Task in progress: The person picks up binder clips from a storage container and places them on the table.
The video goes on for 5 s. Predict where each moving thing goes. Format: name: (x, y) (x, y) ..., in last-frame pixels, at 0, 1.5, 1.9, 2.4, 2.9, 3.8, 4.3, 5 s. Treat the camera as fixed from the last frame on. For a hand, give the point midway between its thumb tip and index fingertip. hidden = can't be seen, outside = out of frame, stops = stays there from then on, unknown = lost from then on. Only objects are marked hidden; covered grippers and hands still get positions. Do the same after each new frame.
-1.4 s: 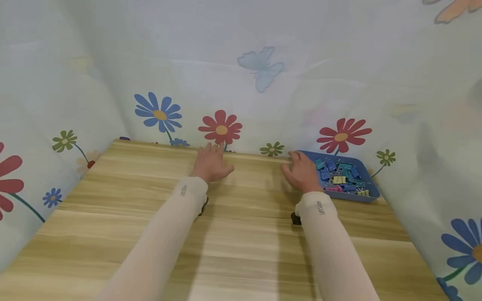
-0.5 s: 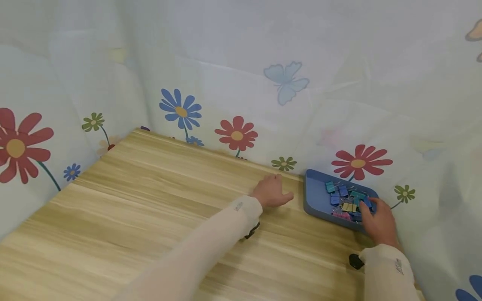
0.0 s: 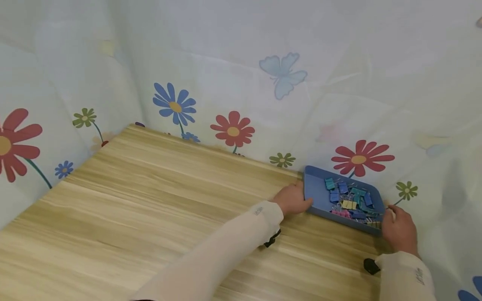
blue plastic tray: (344, 200) (329, 197) (316, 195) (301, 192) (284, 188) (252, 183) (242, 180) (242, 181)
yellow binder clip: (373, 223) (356, 221) (343, 219) (327, 215) (310, 212) (279, 204) (269, 203) (269, 203)
teal binder clip: hidden hidden hidden hidden (312, 202) (282, 194) (272, 193) (272, 193)
blue binder clip: (359, 216) (343, 212) (330, 210) (314, 207) (298, 203) (267, 196) (257, 195) (257, 196)
left hand: (308, 190) (293, 187) (281, 184) (267, 181) (250, 179) (220, 172) (210, 171) (210, 171)
right hand: (389, 205) (374, 215) (360, 212) (343, 208) (325, 203) (295, 196) (285, 194) (285, 194)

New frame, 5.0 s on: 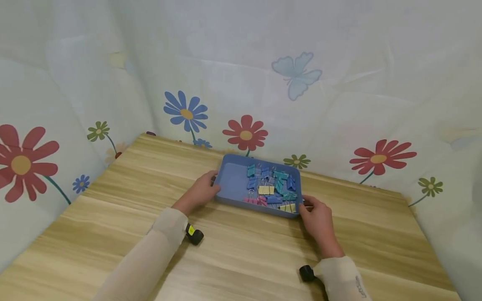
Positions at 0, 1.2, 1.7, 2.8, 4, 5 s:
right hand: (304, 197) (303, 198) (303, 197) (288, 195) (288, 203) (296, 192)

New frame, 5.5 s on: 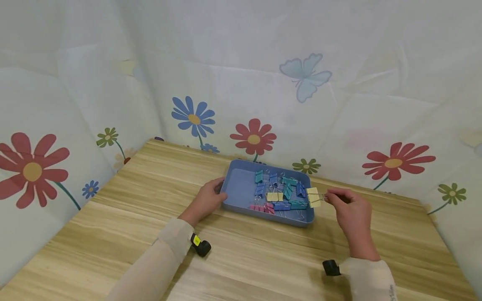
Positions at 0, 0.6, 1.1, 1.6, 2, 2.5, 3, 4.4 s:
yellow binder clip: (313, 197) (324, 202) (316, 213) stops
right hand: (329, 190) (338, 195) (327, 200) (325, 199) (323, 199) (324, 198) (329, 196) (322, 193)

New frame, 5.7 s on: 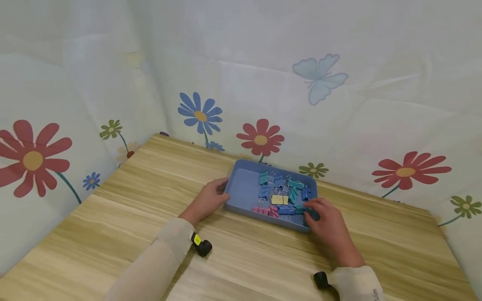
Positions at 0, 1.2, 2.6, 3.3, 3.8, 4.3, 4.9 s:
teal binder clip: (301, 209) (302, 211) (326, 198) (341, 199) (345, 213) (346, 213) (341, 215)
right hand: (306, 209) (309, 209) (336, 198) (350, 198) (355, 201) (354, 204) (350, 205)

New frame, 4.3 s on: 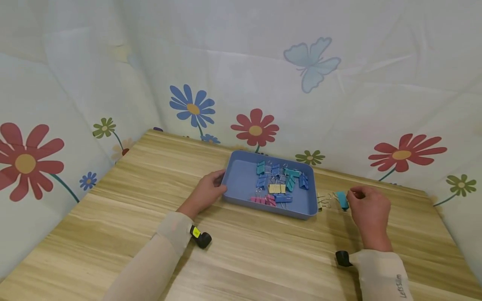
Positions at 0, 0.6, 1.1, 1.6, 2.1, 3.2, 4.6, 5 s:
right hand: (351, 190) (347, 191) (346, 194) (346, 194) (348, 192) (345, 182) (323, 184) (315, 186)

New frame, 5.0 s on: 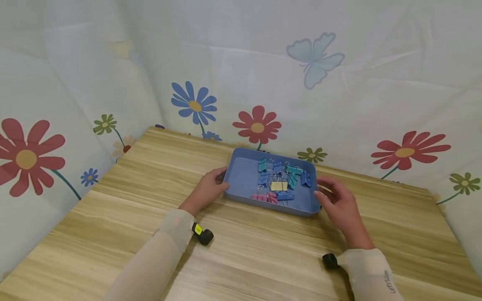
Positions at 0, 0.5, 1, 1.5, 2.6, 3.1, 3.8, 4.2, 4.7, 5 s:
blue binder clip: (285, 196) (285, 196) (285, 196) (285, 196) (283, 197) (285, 197) (288, 195) (293, 193) (310, 185) (320, 183)
right hand: (317, 184) (307, 187) (298, 191) (291, 195) (289, 198) (291, 198) (294, 193) (300, 189) (319, 181) (330, 177)

